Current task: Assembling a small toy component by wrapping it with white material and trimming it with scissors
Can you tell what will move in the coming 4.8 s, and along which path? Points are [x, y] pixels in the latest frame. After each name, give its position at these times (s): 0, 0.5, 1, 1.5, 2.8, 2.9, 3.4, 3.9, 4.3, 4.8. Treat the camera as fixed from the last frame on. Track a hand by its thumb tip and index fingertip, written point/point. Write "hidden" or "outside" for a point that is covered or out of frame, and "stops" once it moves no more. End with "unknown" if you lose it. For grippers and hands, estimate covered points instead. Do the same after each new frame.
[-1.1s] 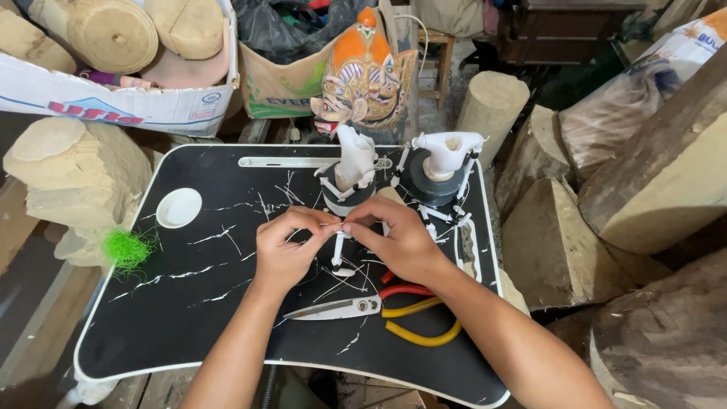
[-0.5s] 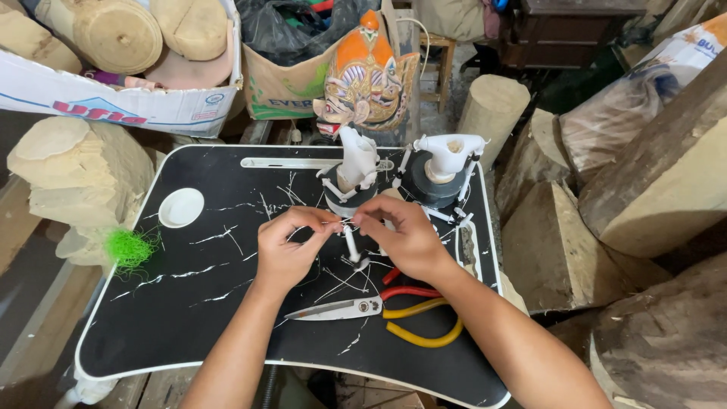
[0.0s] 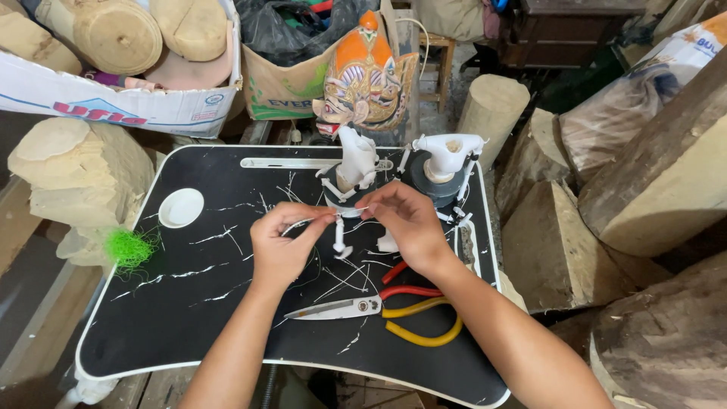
thin white string: [344, 211] [339, 210] [323, 215] [341, 232] [354, 216] [352, 213] [308, 208] [312, 210] [306, 211] [296, 219]
white puppet forearm with hand: [340, 239] [329, 233] [323, 232] [319, 249] [363, 254] [347, 242] [325, 237] [340, 243] [318, 244] [317, 255]
short white puppet arm segment: [345, 214] [340, 214] [336, 219] [337, 237] [351, 240] [349, 237] [341, 220] [342, 220] [337, 225] [341, 236]
left hand: [330, 215]/[320, 216] [321, 209]/[311, 212] [316, 208]/[285, 219] [335, 227]/[306, 209] [350, 233]/[345, 226] [344, 230]/[342, 223] [318, 210]/[324, 209] [310, 204]/[320, 209] [296, 199]/[308, 209] [273, 193]/[282, 208]
right hand: [371, 207]/[366, 205] [377, 199]/[377, 199] [367, 206]/[367, 207] [350, 228]/[350, 231] [364, 207]/[362, 206] [364, 209]/[365, 202] [348, 232]/[349, 210] [349, 227]/[345, 220] [347, 234]/[356, 245] [353, 229]/[366, 241]

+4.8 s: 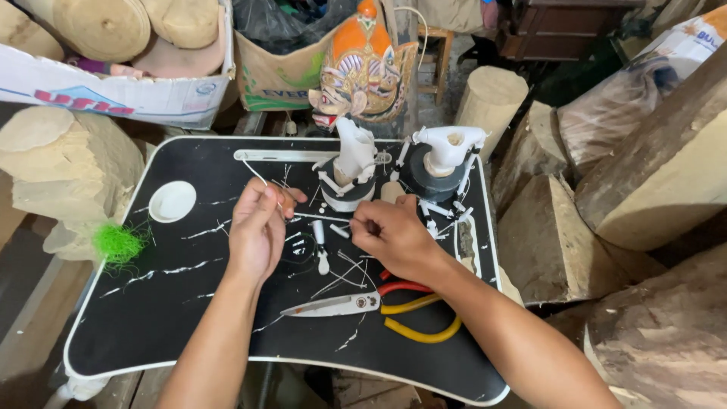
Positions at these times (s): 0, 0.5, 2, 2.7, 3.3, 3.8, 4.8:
thin white string: [293, 214] [293, 216] [284, 200] [319, 215] [321, 225] [333, 229] [327, 229]
left hand: [269, 187]/[279, 202] [273, 188]/[284, 196] [263, 189]/[280, 186] [333, 223]/[339, 217] [311, 207]/[322, 211] [338, 230]/[338, 238] [334, 232]/[334, 229]
right hand: [352, 224]/[366, 236] [352, 215]/[350, 221] [342, 230]/[338, 227] [334, 244]/[331, 237] [346, 229]/[344, 220] [350, 220]/[342, 206] [353, 230]/[355, 227]

